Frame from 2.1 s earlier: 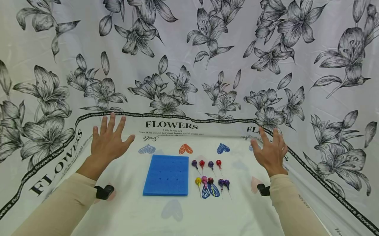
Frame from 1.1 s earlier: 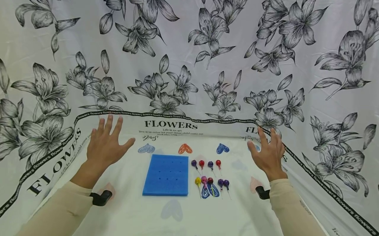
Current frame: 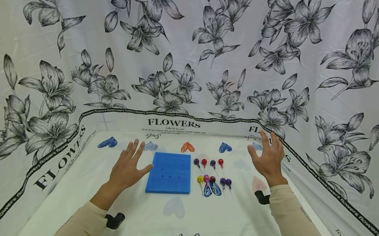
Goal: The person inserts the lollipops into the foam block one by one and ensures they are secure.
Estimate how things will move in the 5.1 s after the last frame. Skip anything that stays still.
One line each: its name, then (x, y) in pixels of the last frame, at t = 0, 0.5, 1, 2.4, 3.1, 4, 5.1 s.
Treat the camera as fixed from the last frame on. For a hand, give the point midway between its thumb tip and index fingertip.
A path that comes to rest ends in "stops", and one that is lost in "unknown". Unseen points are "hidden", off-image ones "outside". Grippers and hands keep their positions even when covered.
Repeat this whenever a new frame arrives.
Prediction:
right hand: (253, 138) (252, 140) (251, 143) (244, 147) (234, 149) (223, 152) (219, 162)

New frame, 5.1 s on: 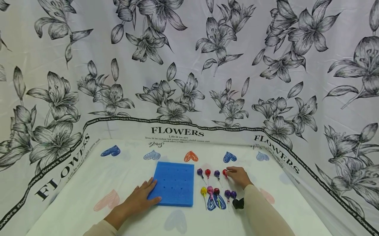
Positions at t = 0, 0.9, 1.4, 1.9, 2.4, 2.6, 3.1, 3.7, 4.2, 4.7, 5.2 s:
red lollipop: (225, 172) (224, 172) (227, 167) (223, 150) (208, 140) (200, 139) (181, 140) (172, 153) (169, 160) (169, 162) (169, 165)
right hand: (223, 171) (220, 172) (224, 164) (219, 148) (205, 139) (197, 137) (178, 139) (168, 152) (165, 159) (164, 161) (163, 165)

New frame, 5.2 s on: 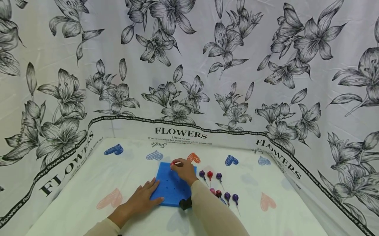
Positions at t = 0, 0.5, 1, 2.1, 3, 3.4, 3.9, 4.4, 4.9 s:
right hand: (167, 165) (171, 157) (183, 143) (216, 131) (218, 154) (217, 162) (215, 171) (215, 174) (213, 174)

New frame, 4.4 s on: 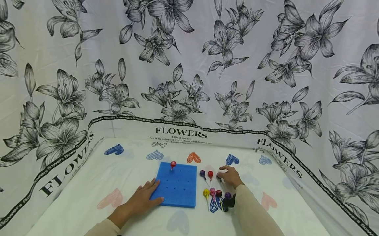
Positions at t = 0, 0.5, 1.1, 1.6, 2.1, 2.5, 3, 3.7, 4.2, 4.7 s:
purple lollipop: (219, 176) (219, 176) (220, 154) (213, 140) (199, 139) (194, 141) (185, 152) (183, 161) (182, 165) (182, 164)
right hand: (215, 173) (214, 173) (215, 151) (209, 138) (197, 138) (190, 140) (181, 151) (179, 159) (177, 163) (178, 163)

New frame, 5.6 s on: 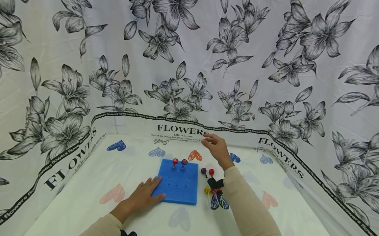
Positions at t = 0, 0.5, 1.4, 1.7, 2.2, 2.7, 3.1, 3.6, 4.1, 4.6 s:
red lollipop: (211, 172) (211, 172) (211, 172) (211, 172) (212, 173) (212, 173) (216, 164) (220, 155) (212, 143) (203, 141)
right hand: (198, 138) (207, 145) (209, 162) (209, 167) (208, 170) (208, 172) (212, 162) (216, 150) (208, 141) (199, 138)

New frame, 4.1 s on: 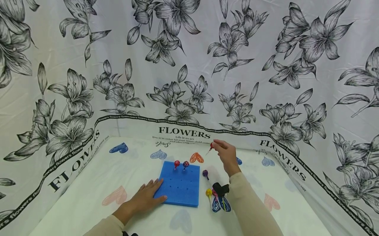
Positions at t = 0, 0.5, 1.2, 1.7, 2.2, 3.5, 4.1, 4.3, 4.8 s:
red lollipop: (213, 145) (204, 142) (197, 154) (195, 160) (195, 163) stops
right hand: (209, 142) (200, 140) (193, 152) (191, 157) (190, 161) (198, 145) (203, 149) (203, 153) (201, 163)

